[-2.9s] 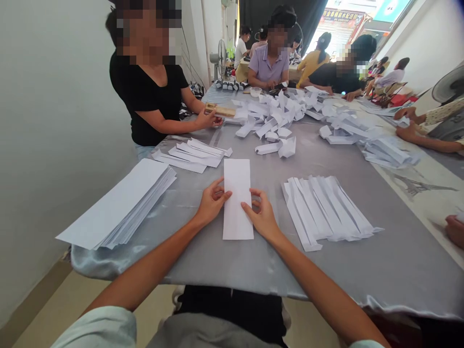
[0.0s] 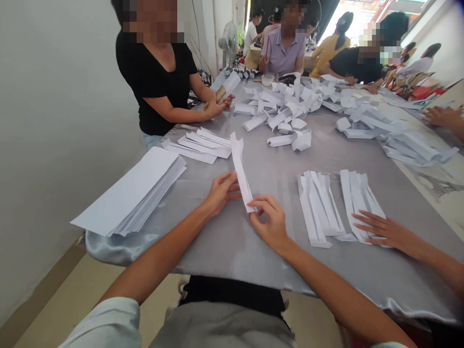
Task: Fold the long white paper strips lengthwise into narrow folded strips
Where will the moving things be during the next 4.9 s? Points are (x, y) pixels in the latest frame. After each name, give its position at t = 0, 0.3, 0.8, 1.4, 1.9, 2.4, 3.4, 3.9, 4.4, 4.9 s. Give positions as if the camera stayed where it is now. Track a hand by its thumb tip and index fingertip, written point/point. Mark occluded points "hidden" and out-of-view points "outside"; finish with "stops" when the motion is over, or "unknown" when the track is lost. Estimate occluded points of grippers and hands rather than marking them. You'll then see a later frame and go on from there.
white paper strip: (241, 174) (242, 176) (252, 169) (262, 165) (270, 184) (271, 191) (237, 162) (244, 178) (269, 200) (300, 203)
left hand: (239, 173)/(242, 175) (249, 188)/(247, 176) (253, 194)/(253, 184) (255, 200)/(252, 198) (253, 209)/(253, 207) (250, 205)/(249, 205) (237, 181)/(232, 167) (245, 190)/(244, 178) (271, 224)/(268, 196) (315, 234)/(299, 197)
right hand: (254, 211)/(247, 207) (252, 211)/(244, 208) (251, 202)/(260, 189) (251, 200)/(256, 204) (253, 195)/(252, 203) (298, 171)/(294, 185) (252, 206)/(251, 210) (245, 222)/(243, 227) (230, 248)/(238, 251) (227, 254)/(236, 255)

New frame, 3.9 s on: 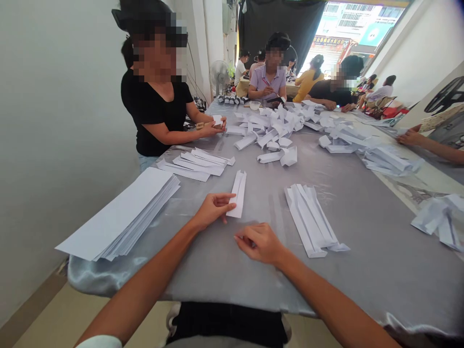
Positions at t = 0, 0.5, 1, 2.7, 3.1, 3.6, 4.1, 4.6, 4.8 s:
white paper strip: (237, 194) (263, 215) (292, 217) (309, 215) stops
white paper strip: (118, 213) (118, 213) (118, 213) (220, 199) (237, 223) (247, 223) (245, 231) (244, 225) (242, 228)
left hand: (239, 206)/(237, 195) (264, 239)/(261, 212) (309, 248)/(292, 211) (211, 190)/(216, 180) (237, 195)/(234, 190) (241, 200)/(248, 201) (245, 206)/(247, 202) (237, 199)/(235, 201) (240, 202)/(237, 205)
right hand: (238, 239)/(237, 244) (224, 268)/(233, 271) (221, 275)/(231, 275) (236, 239)/(234, 234) (253, 213)/(255, 205) (249, 211)/(249, 202) (243, 218)/(235, 223) (249, 211)/(243, 214) (248, 212)/(242, 217)

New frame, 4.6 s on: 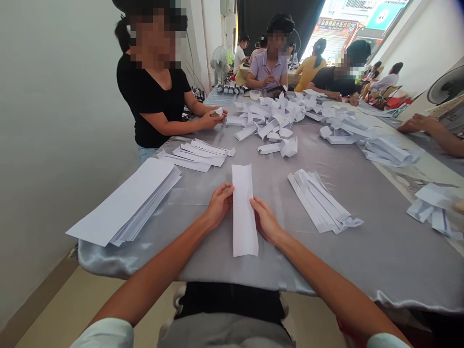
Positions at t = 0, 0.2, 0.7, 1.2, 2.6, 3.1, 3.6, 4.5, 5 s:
white paper strip: (244, 210) (242, 212) (248, 215) (246, 207) (238, 201) (227, 192) (228, 190) (233, 195) (242, 207)
left hand: (237, 187)/(235, 190) (240, 190)/(237, 194) (242, 193)/(237, 190) (239, 189)/(232, 188) (235, 188)/(226, 182) (220, 180)/(208, 181) (220, 179)/(210, 180) (236, 187)/(233, 184) (246, 202)/(245, 195)
right hand: (249, 199)/(243, 202) (248, 200)/(242, 205) (253, 197)/(251, 206) (257, 195)/(258, 192) (244, 208)/(243, 195) (246, 205)/(246, 193) (248, 203)/(244, 201) (235, 227)/(227, 221) (247, 206)/(243, 196)

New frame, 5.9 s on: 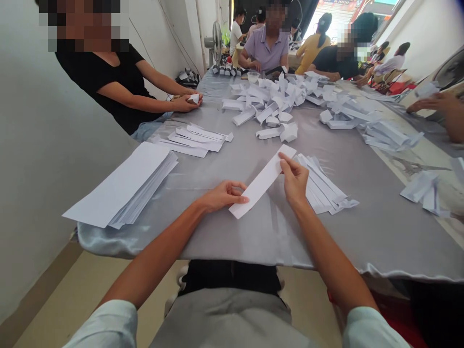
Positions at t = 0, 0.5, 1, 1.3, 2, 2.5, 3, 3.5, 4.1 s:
white paper strip: (262, 182) (266, 185) (272, 176) (269, 171) (258, 160) (247, 161) (247, 151) (250, 151) (251, 151)
left hand: (250, 200)/(250, 196) (251, 205)/(258, 205) (249, 204)/(259, 197) (252, 200)/(257, 197) (246, 185)/(240, 174) (246, 185)/(244, 180) (247, 186)/(238, 188) stops
right hand: (283, 160)/(279, 155) (289, 160)/(289, 153) (288, 158)/(299, 144) (277, 161)/(304, 141) (254, 177)/(257, 160) (245, 186)/(244, 187) (245, 185)/(247, 189) (243, 186)/(248, 190) (243, 186)/(245, 184)

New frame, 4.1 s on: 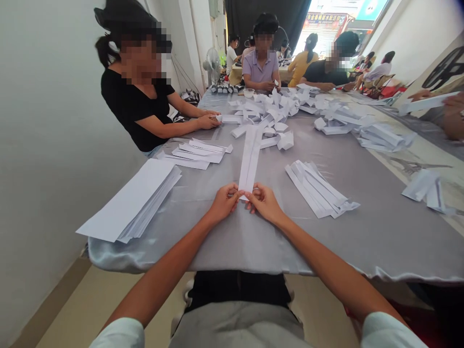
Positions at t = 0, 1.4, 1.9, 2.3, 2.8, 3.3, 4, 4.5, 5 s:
white paper strip: (249, 161) (242, 159) (249, 180) (239, 178) (229, 169) (197, 162) hidden hidden hidden
left hand: (247, 191)/(241, 196) (226, 187)/(228, 188) (223, 188)/(226, 180) (214, 176)/(199, 173) (225, 187)/(219, 180) (219, 186)/(216, 183) unknown
right hand: (244, 194)/(246, 192) (252, 185)/(255, 179) (276, 170)/(276, 174) (263, 179)/(269, 177) (249, 175)/(257, 170) (213, 165)/(216, 158) (179, 173)/(171, 168) (154, 202)/(156, 205) (153, 199)/(152, 203)

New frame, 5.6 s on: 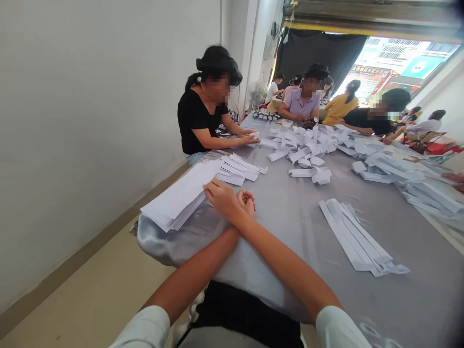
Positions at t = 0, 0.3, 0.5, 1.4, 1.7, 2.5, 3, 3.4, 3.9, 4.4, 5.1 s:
white paper strip: (183, 190) (223, 191) (269, 197) (267, 198) (272, 196) (283, 197) (284, 194) (279, 192) (272, 188) (274, 187) (275, 184)
right hand: (207, 189)/(204, 193) (243, 191)/(235, 190) (278, 201)/(274, 194) (279, 204)/(280, 196) (283, 204)/(285, 197) (289, 200)/(287, 199) (281, 203)/(289, 196) (277, 205)/(287, 195) (275, 206)/(272, 202) (274, 207)/(272, 202) (273, 208)/(269, 207)

